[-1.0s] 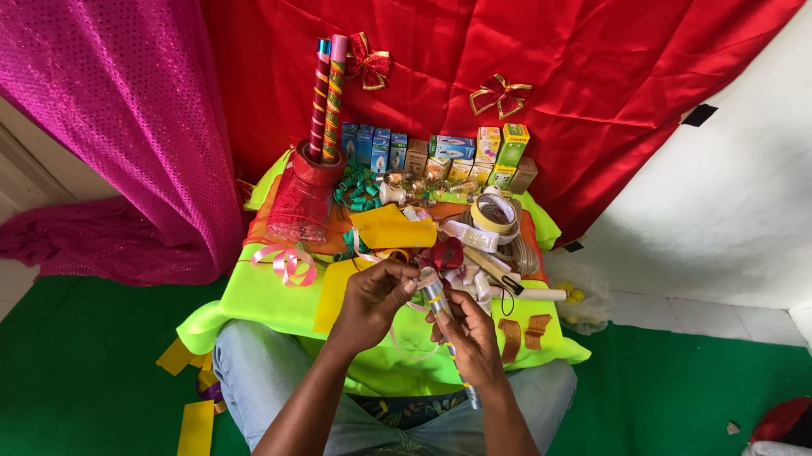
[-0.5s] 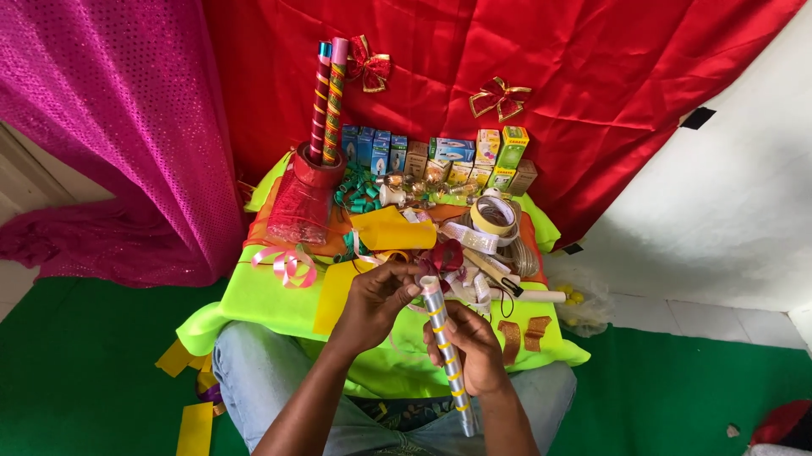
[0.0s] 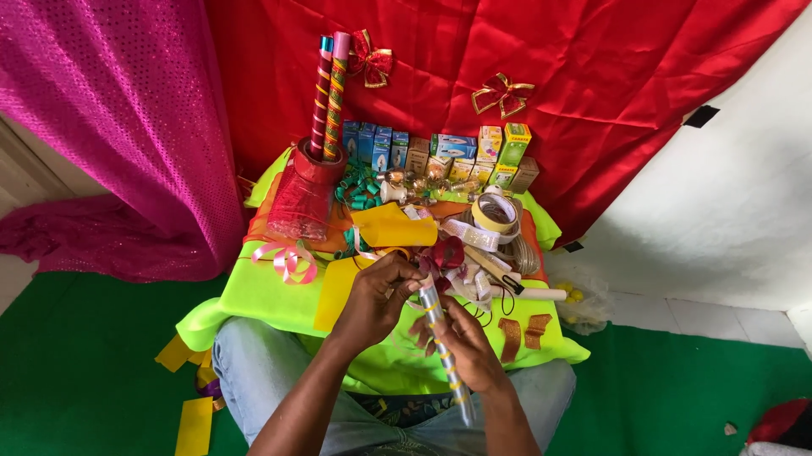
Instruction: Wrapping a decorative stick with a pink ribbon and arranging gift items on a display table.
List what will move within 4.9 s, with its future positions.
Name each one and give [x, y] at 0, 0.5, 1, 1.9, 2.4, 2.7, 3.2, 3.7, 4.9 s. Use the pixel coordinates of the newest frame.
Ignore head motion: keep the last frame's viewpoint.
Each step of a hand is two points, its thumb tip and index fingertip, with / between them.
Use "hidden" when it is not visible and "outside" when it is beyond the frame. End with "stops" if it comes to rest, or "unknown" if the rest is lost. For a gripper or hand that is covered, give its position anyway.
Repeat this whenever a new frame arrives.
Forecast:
silver stick with yellow spiral: [444, 345] [452, 340] [446, 352] [453, 340] [450, 345] [450, 350] [449, 359] [450, 327] [449, 356]
thin pale pink ribbon: [417, 280] [423, 285] [423, 290] [426, 294] [421, 291] [426, 296] stops
left hand: [420, 282]/[423, 282] [421, 286]/[419, 282] [423, 288]/[436, 283] [424, 297]/[422, 305] [414, 289]/[412, 298] [427, 295]/[423, 303] [432, 299]/[446, 298] [433, 292]/[436, 291] [429, 294]/[428, 302]
right hand: [437, 325]/[421, 298] [444, 314]/[436, 293] [446, 320]/[434, 302] [447, 312]/[442, 288] [448, 316]/[441, 291] [453, 318]/[445, 292] [451, 321]/[438, 282] [431, 321]/[436, 292] [448, 325]/[439, 308]

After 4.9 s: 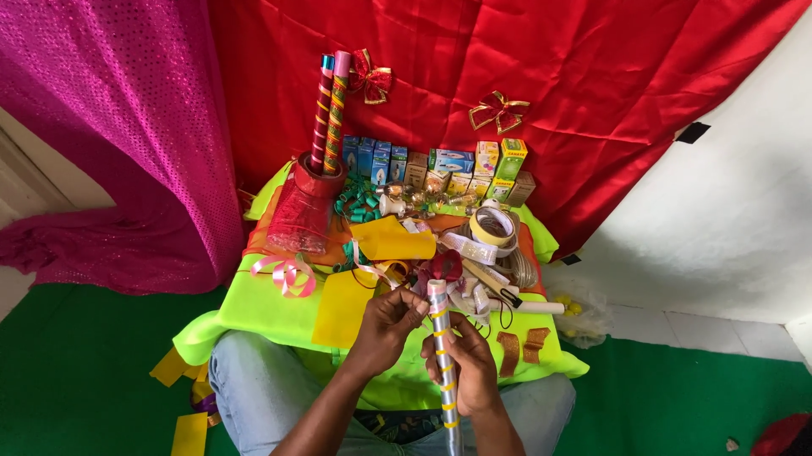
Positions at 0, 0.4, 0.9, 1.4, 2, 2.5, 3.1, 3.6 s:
silver stick with yellow spiral: [447, 370] [446, 369] [438, 352] [438, 360] [441, 358] [441, 357] [438, 364] [439, 356]
left hand: [426, 307]/[425, 315] [430, 308]/[438, 300] [421, 303]/[428, 296] [425, 306]/[434, 313] [420, 306]/[427, 299] [412, 300]/[410, 313] [418, 308]/[433, 310] [422, 311]/[429, 315]
right hand: [446, 338]/[437, 321] [449, 334]/[431, 308] [423, 341]/[427, 321] [437, 336]/[425, 317] [438, 333]/[426, 321] [435, 333]/[423, 321] [438, 337]/[432, 301] [431, 336]/[438, 296]

